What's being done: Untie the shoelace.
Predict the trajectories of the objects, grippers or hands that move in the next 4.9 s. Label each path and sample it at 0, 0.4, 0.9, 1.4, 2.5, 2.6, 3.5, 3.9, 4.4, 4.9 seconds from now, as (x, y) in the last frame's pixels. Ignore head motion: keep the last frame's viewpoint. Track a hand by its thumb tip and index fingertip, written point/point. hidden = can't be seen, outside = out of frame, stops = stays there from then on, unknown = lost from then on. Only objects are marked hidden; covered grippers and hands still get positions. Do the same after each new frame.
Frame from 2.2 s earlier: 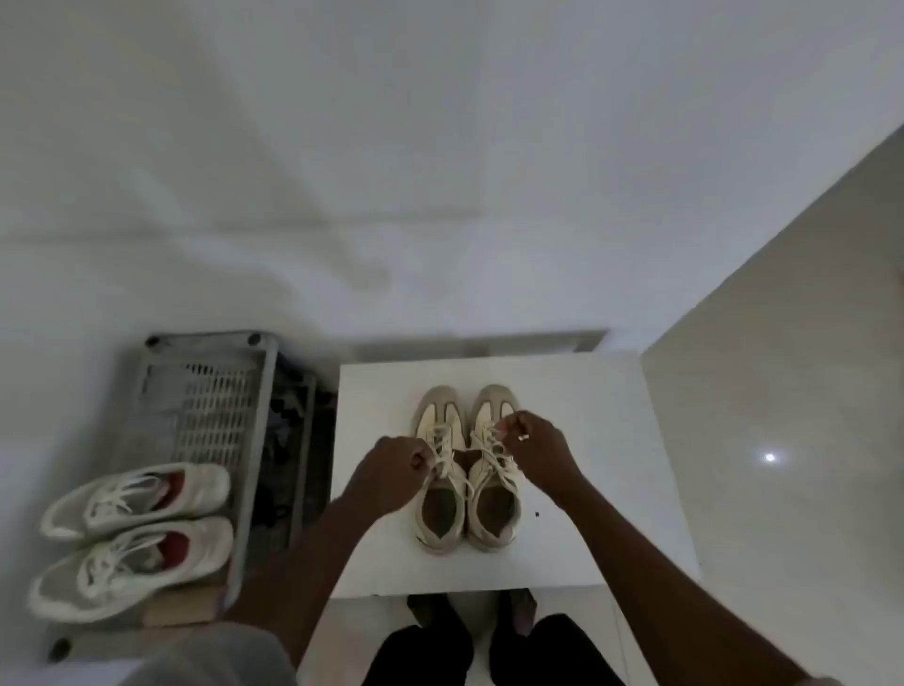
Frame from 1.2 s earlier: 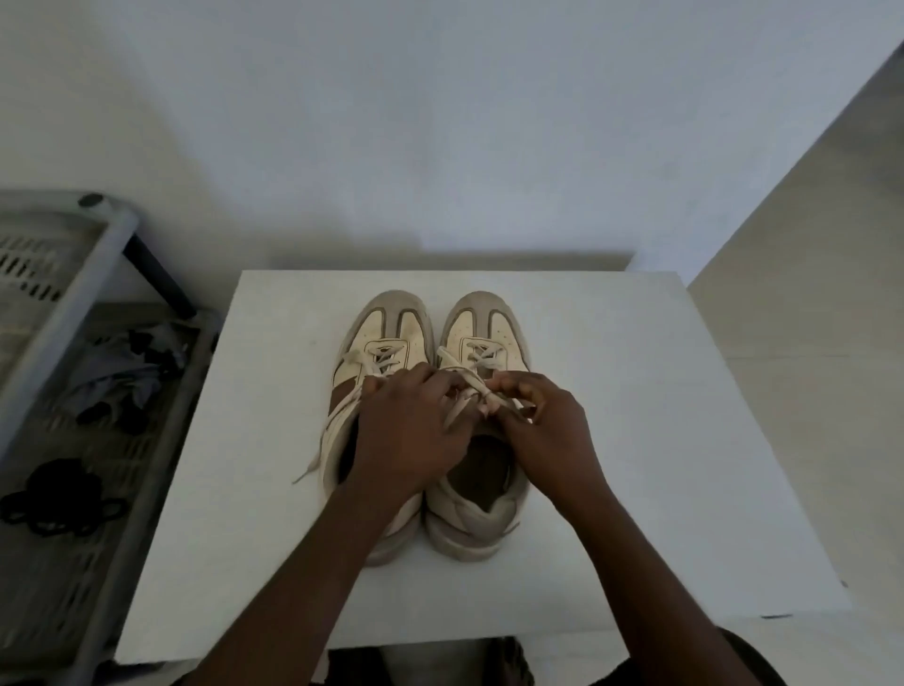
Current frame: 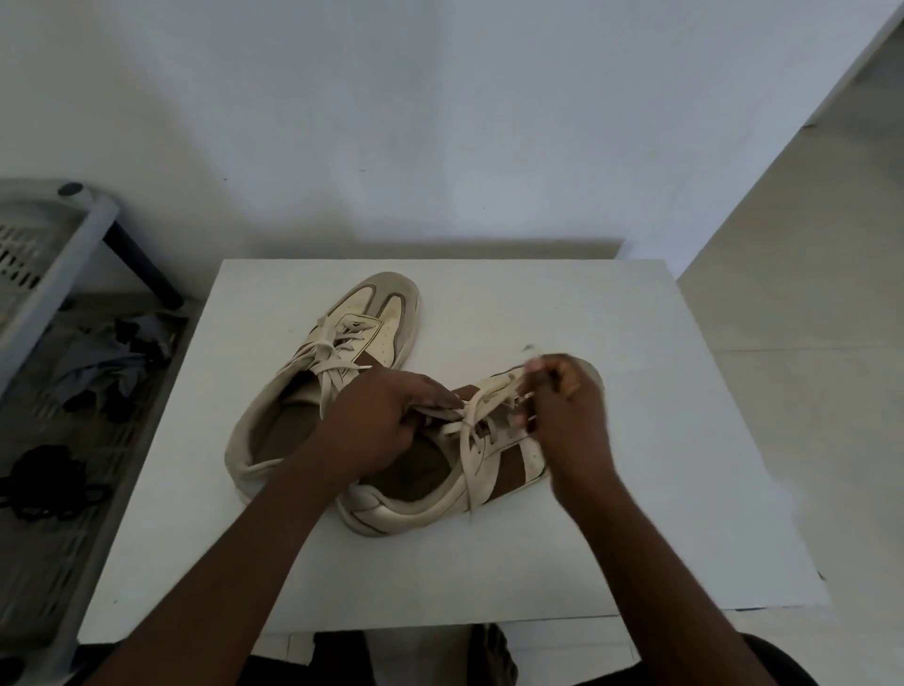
beige sneaker with brown stripe: (473, 453) (474, 455) (470, 460) (478, 457) (464, 456) (468, 455) (472, 459) (475, 454) (490, 481) (446, 481)
cream shoelace: (487, 410) (493, 428) (482, 429) (554, 390) (459, 386) (453, 388) (458, 404) (481, 413) (486, 426) (429, 434)
left hand: (418, 417)/(460, 397) (425, 421)/(461, 397) (445, 421)/(476, 400) (445, 411)/(467, 397) (435, 341)/(427, 328) (375, 297)/(369, 300) (445, 419)/(436, 425) (443, 402)/(441, 416) (454, 416)/(465, 411) (403, 406)/(404, 408)
right hand: (536, 362)/(522, 373) (511, 376)/(543, 355) (479, 406)/(487, 408) (637, 332)/(646, 331) (464, 416)/(477, 429) (486, 394)/(509, 422) (461, 413)/(465, 410) (517, 450)/(520, 448) (470, 422)/(499, 428) (436, 402)/(430, 419)

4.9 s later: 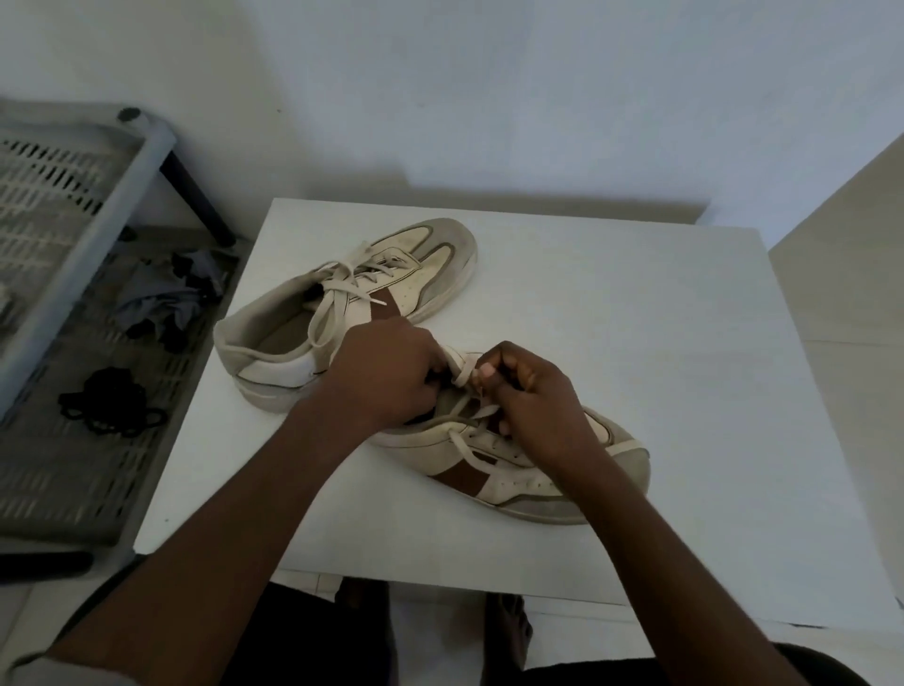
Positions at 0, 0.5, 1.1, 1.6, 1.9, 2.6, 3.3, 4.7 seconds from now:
beige sneaker with brown stripe: (487, 450) (470, 425) (472, 428) (472, 429) (474, 425) (474, 433) (467, 434) (478, 433)
cream shoelace: (473, 399) (466, 388) (468, 392) (476, 392) (526, 380) (494, 407) (468, 402) (487, 391)
left hand: (448, 365)/(448, 368) (452, 333)/(450, 375) (444, 337)/(450, 366) (445, 334)/(456, 364) (444, 337)/(455, 368) (456, 381)/(465, 389) (467, 357)/(463, 381) (459, 378)/(465, 377)
right hand: (484, 366)/(476, 382) (473, 360)/(478, 382) (458, 370)/(472, 379) (476, 371)/(473, 352) (651, 278)/(658, 275) (488, 387)/(482, 384) (478, 367)/(481, 375) (464, 382)/(461, 357)

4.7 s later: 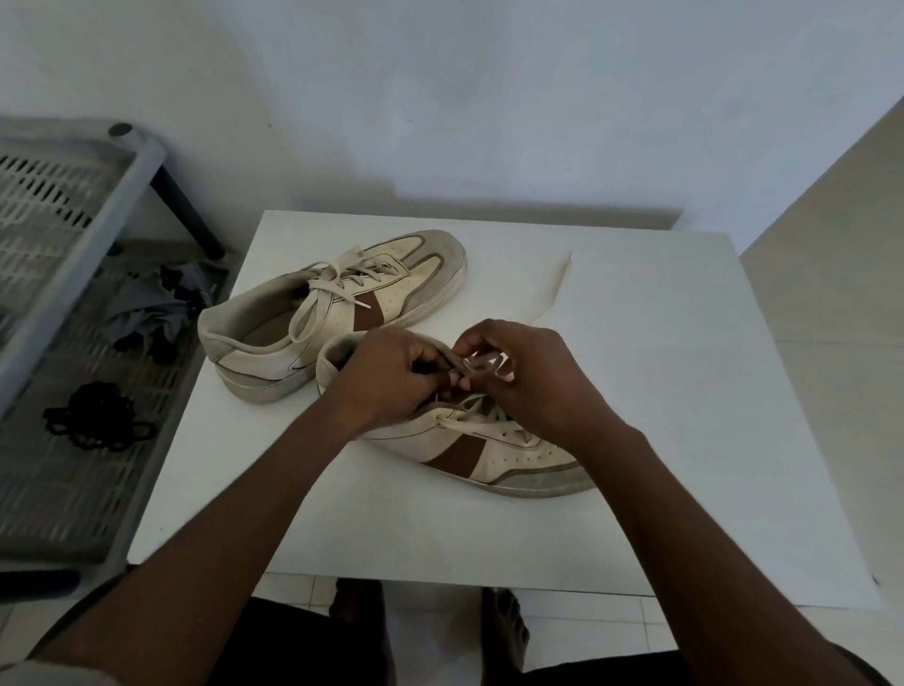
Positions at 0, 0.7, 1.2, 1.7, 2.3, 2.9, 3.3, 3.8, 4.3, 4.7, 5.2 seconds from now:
beige sneaker with brown stripe: (473, 429) (474, 416) (474, 418) (474, 419) (470, 420) (468, 430) (468, 432) (463, 431) (466, 445) (469, 435) (459, 442)
cream shoelace: (480, 389) (499, 380) (505, 386) (510, 383) (509, 385) (493, 401) (490, 402) (481, 405) (473, 409) (498, 399) (480, 411)
left hand: (452, 378)/(459, 377) (462, 375)/(460, 380) (467, 382)/(467, 377) (465, 383)/(462, 379) (431, 390)/(435, 404) (462, 399)/(471, 402) (454, 405)/(456, 405) (456, 402)/(465, 392) (449, 430)/(462, 400) (450, 427)/(457, 404) (444, 428)/(465, 402)
right hand: (458, 381)/(455, 356) (493, 341)/(494, 301) (557, 295)/(563, 268) (592, 293)/(594, 285) (556, 325)/(541, 308) (486, 395)/(487, 385) (470, 427)/(468, 411) (462, 411)/(458, 408) (451, 449)/(459, 421) (504, 410)/(496, 365) (449, 434)/(449, 403)

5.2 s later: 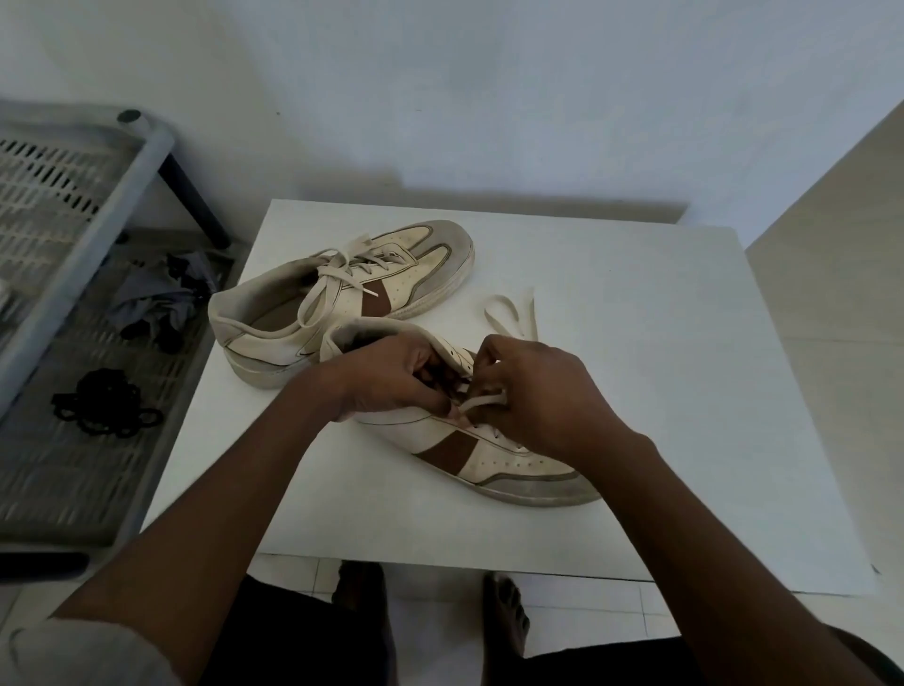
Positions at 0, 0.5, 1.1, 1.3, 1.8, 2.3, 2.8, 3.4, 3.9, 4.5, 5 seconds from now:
cream shoelace: (487, 399) (493, 394) (500, 386) (498, 318) (502, 387) (525, 364) (503, 386) (500, 397) (498, 414) (504, 389) (517, 379)
left hand: (451, 415)/(472, 389) (456, 418)/(472, 391) (454, 414)/(467, 399) (451, 415)/(469, 402) (451, 413)/(458, 400) (448, 413)/(459, 405) (464, 395)/(477, 382) (467, 427)/(452, 423) (474, 430)/(466, 423) (472, 427)/(454, 420) (465, 428)/(452, 425)
right hand: (457, 420)/(456, 390) (450, 420)/(453, 403) (465, 408)/(461, 379) (458, 404)/(449, 395) (482, 368)/(477, 335) (571, 290)/(584, 279) (479, 401)/(487, 377) (489, 416)/(488, 417) (478, 448)/(472, 424) (491, 423)/(481, 373) (553, 339)/(556, 331)

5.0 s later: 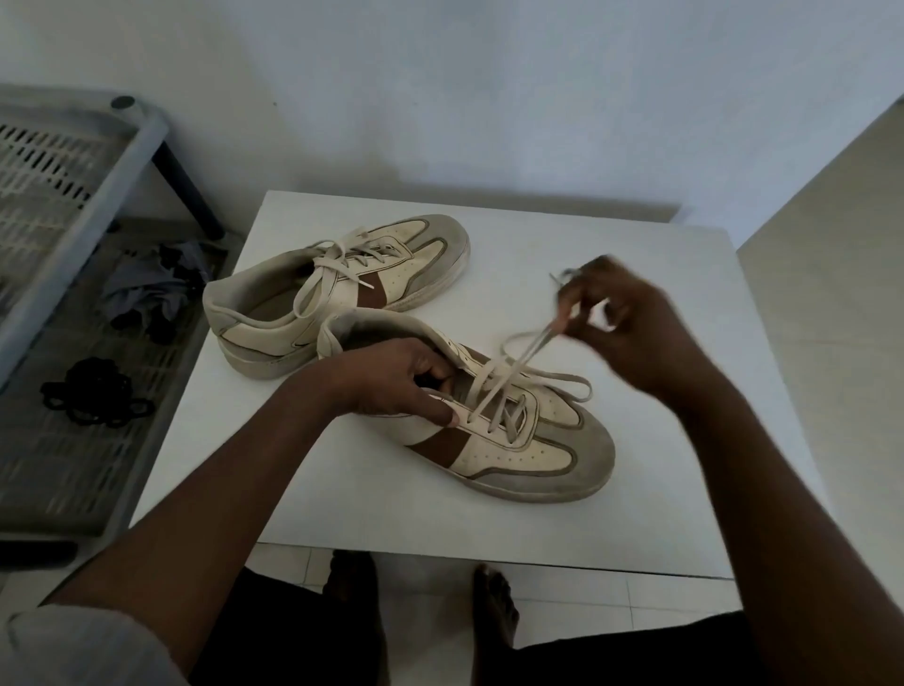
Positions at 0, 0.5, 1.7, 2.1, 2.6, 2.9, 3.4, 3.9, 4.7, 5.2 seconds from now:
cream shoelace: (511, 372) (496, 400) (503, 428) (505, 390) (507, 380) (497, 375) (501, 358) (497, 353) (493, 346) (539, 357)
left hand: (459, 419)/(446, 417) (459, 417)/(457, 414) (456, 361)/(464, 374) (472, 392)/(485, 391) (478, 365)/(488, 384) (481, 359)/(485, 376) (472, 354)/(480, 369) (471, 353)/(475, 372) (465, 356)/(471, 375) (469, 366)/(481, 382)
right hand: (547, 332)/(550, 324) (470, 422)/(462, 414) (439, 390)/(421, 370) (499, 279)/(476, 244) (505, 430)/(533, 422) (489, 406)/(515, 411) (483, 384)/(513, 386) (464, 357)/(521, 393) (463, 363)/(478, 357) (662, 225)/(653, 242)

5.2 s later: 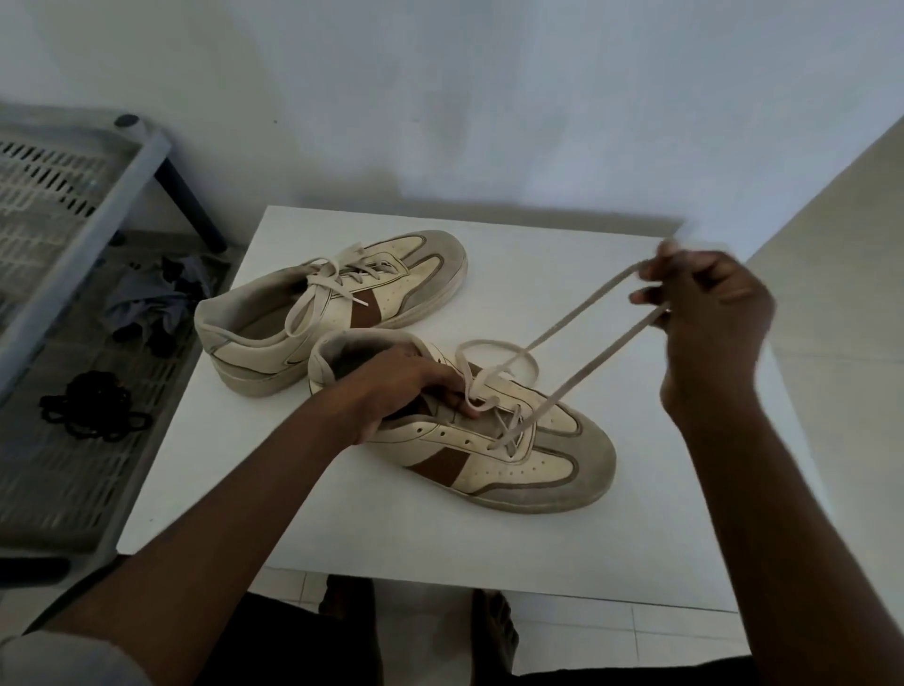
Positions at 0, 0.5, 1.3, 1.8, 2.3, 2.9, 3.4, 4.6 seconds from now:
cream shoelace: (534, 379) (494, 397) (532, 390) (504, 405) (513, 408) (524, 408) (507, 374) (545, 420)
left hand: (463, 386)/(476, 403) (463, 383)/(476, 403) (467, 382)/(483, 397) (473, 367)/(479, 399) (469, 375)/(475, 388) (466, 374)/(473, 383) (471, 377)/(477, 387) (465, 380)/(470, 392)
right hand: (659, 247)/(650, 264) (492, 382)/(493, 383) (612, 284)/(608, 272) (478, 418)/(510, 416) (497, 418)/(526, 429) (542, 471)/(543, 472) (486, 405)/(513, 404) (577, 419)/(627, 423)

